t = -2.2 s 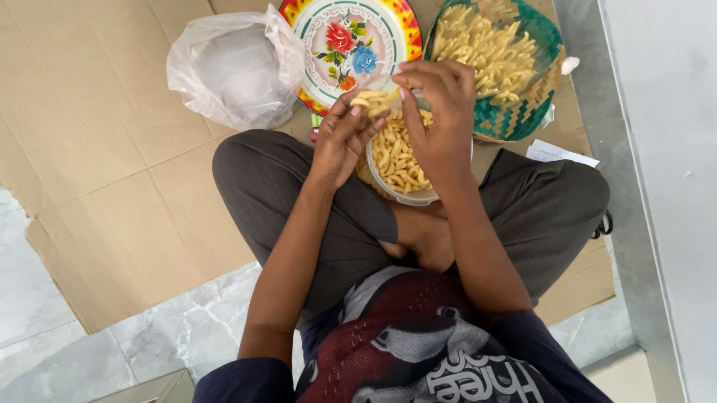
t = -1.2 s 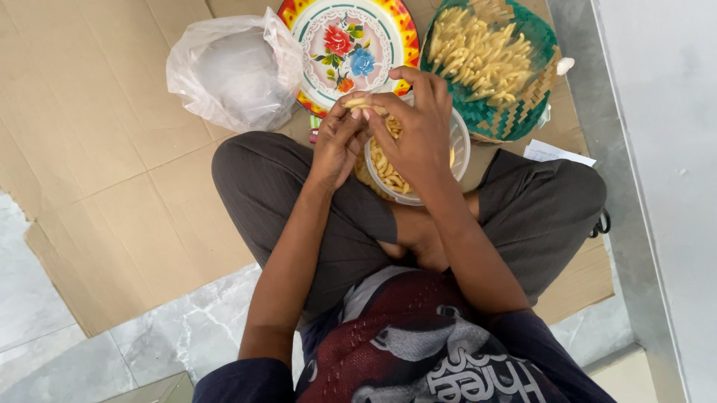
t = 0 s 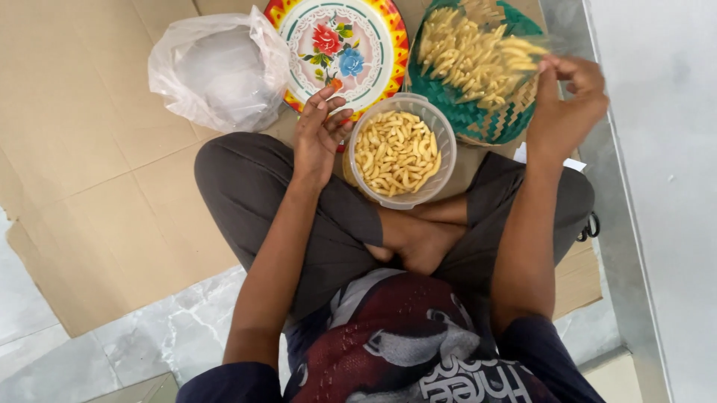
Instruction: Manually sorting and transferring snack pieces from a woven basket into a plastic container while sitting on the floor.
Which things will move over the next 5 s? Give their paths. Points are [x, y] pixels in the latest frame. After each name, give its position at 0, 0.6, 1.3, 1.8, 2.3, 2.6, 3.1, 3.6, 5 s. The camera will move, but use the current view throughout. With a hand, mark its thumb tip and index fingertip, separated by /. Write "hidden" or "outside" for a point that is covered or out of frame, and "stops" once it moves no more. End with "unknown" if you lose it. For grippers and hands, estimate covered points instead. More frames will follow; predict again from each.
small clear snack packet: [520, 54] [453, 82] [457, 84] [460, 84] hidden hidden hidden hidden hidden
small clear snack packet: hidden hidden hidden hidden hidden hidden hidden [231, 37] [363, 123]
left hand: [322, 107]/[330, 89] [323, 108]/[331, 92] [326, 108]/[335, 93] [325, 107]/[333, 92] [322, 107]/[336, 110] [297, 81]/[301, 68] [239, 70]/[231, 45] [226, 45]/[231, 40] [360, 127]/[362, 112]
right hand: [539, 65]/[540, 63] [460, 87]/[457, 83] [476, 88]/[471, 84] [489, 98]/[484, 82] [556, 146]/[563, 122] [562, 144]/[572, 123] [558, 144]/[566, 121] [555, 142]/[564, 116] [409, 166]/[404, 158]

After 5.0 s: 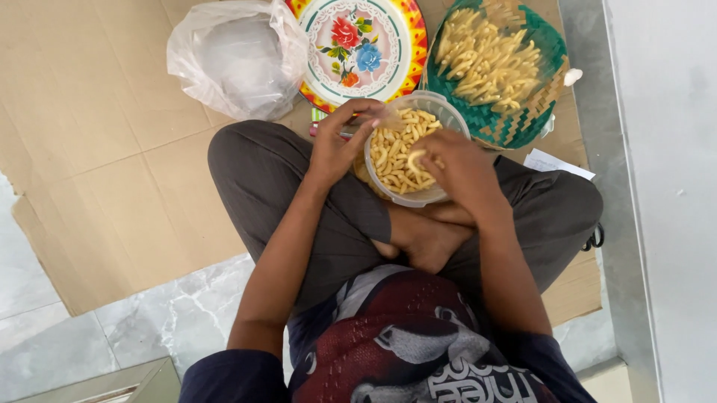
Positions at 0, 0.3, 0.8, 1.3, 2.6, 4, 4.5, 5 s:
small clear snack packet: [382, 116] [389, 116] [391, 114] [384, 116] [376, 110] [372, 97] stops
curved yellow snack piece: [414, 160] [423, 113] [417, 114] [405, 112] [368, 115] [368, 100] stops
left hand: [379, 120]/[382, 106] [381, 120]/[384, 107] [382, 118]/[385, 105] [382, 118]/[384, 104] [358, 105]/[361, 100] [358, 107]/[358, 82] stops
right hand: [423, 162]/[420, 154] [431, 113]/[434, 101] [419, 120]/[426, 113] [409, 118]/[414, 113] [385, 122]/[380, 121] [420, 169]/[424, 171] [411, 162]/[416, 167] [419, 152]/[413, 134]

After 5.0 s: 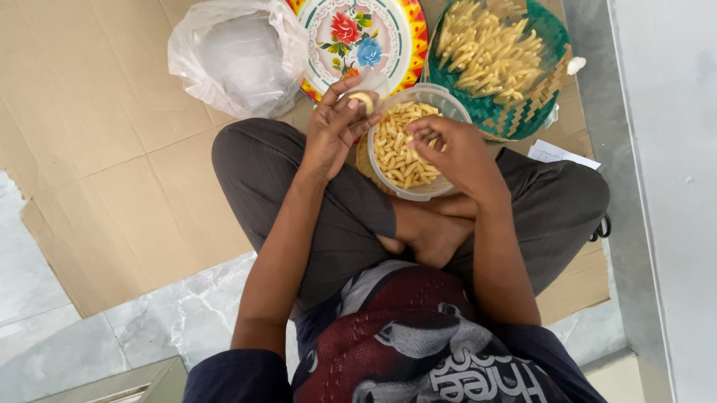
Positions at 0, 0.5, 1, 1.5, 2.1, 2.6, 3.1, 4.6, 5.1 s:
small clear snack packet: [367, 93] [369, 94] [366, 96] [368, 91] [360, 89] [362, 88] [378, 100] [381, 106] [384, 104]
curved yellow snack piece: [364, 100] [363, 100] [366, 103] [367, 101] [362, 98] [364, 97] [377, 108] hidden hidden
yellow snack stick: [410, 139] [387, 83] [365, 87] [361, 90] [354, 86] [357, 86] [373, 96] hidden hidden
yellow snack stick: hidden hidden hidden hidden hidden [424, 160] [430, 90] [380, 104] [382, 101]
left hand: [353, 103]/[356, 79] [353, 104]/[355, 82] [356, 106]/[357, 84] [353, 104]/[356, 81] [345, 101]/[350, 78] [348, 101]/[353, 79] [362, 110]/[368, 90] [370, 115]/[375, 96] [368, 115]/[374, 95]
right hand: [415, 147]/[409, 129] [399, 93]/[406, 82] [378, 92]/[381, 83] [410, 92]/[395, 76] [441, 159]/[446, 161] [429, 165]/[432, 161] [444, 97]/[443, 83] [405, 105]/[402, 101] [412, 104]/[410, 101]

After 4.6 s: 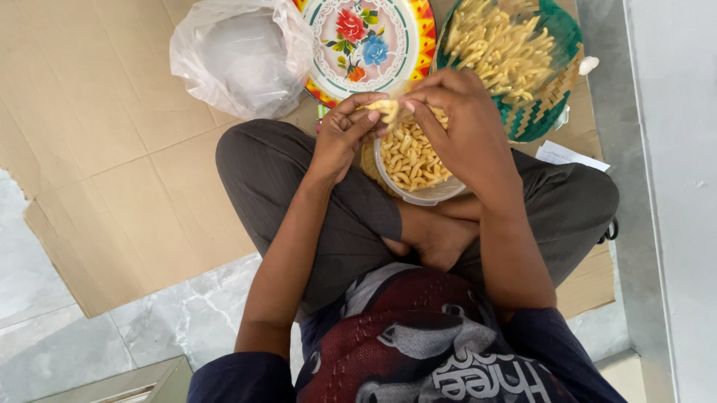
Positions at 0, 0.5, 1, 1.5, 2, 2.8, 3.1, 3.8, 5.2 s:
yellow snack stick: [385, 106] [387, 103] [377, 92] [383, 95] [385, 99] [385, 99] [384, 98] hidden hidden
left hand: [375, 117]/[380, 98] [374, 117]/[379, 97] [361, 104]/[370, 85] [367, 110]/[374, 87] [371, 110]/[377, 88] [371, 111]/[377, 89] [371, 110]/[377, 88] [372, 116]/[378, 96] [372, 118]/[377, 94]
right hand: [411, 108]/[408, 104] [418, 107]/[416, 104] [446, 157]/[442, 152] [444, 149]/[441, 146] [464, 105]/[456, 93] [425, 164]/[426, 165] [442, 149]/[439, 143] [407, 101]/[407, 91] [399, 86]/[400, 82]

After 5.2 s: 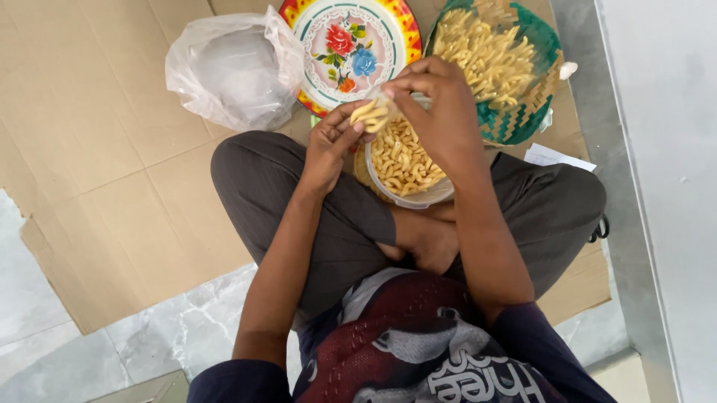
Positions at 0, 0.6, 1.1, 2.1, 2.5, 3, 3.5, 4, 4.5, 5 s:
small clear snack packet: [373, 112] [364, 109] [413, 89] [449, 78] [457, 73] [458, 75] [451, 74] hidden hidden hidden
left hand: [362, 126]/[367, 103] [356, 121]/[359, 99] [344, 114]/[352, 86] [333, 111]/[338, 87] [333, 111]/[339, 87] [333, 109]/[339, 85] [341, 122]/[343, 97] [271, 67]/[275, 47] [235, 80]/[232, 68] [231, 73]/[224, 53]
right hand: [387, 95]/[389, 91] [369, 109]/[372, 93] [436, 83]/[431, 75] [461, 80]/[458, 79] [472, 73]/[467, 73] [478, 66]/[470, 67] [539, 122]/[525, 106] [585, 156]/[579, 132] stops

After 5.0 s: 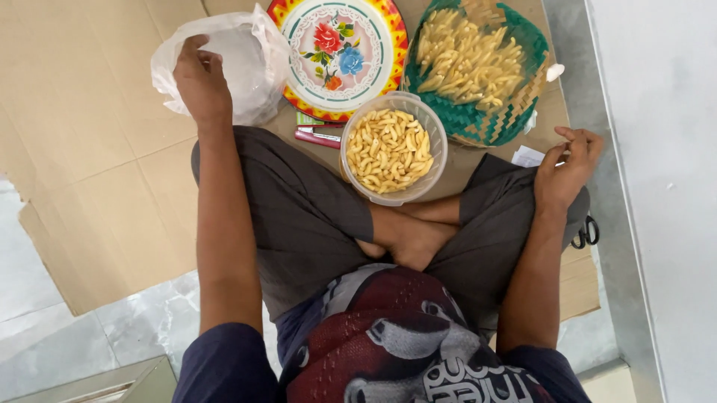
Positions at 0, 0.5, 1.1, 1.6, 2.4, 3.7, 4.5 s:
small clear snack packet: [210, 55] [210, 53] [343, 91] [361, 112] [371, 115] [367, 110] [365, 111]
yellow snack stick: hidden hidden hidden hidden [384, 105] [355, 118] [357, 120]
left hand: [217, 61]/[210, 41] [210, 60]/[205, 49] [333, 104]/[331, 94] [346, 117]/[346, 101] [355, 122]/[355, 103] [346, 112]/[349, 91] [348, 113]/[348, 85]
right hand: [562, 150]/[556, 129] [561, 150]/[555, 130] [474, 128]/[458, 121] [424, 149]/[424, 146] [387, 111]/[387, 99] [410, 114]/[401, 108] [384, 150]/[388, 142]

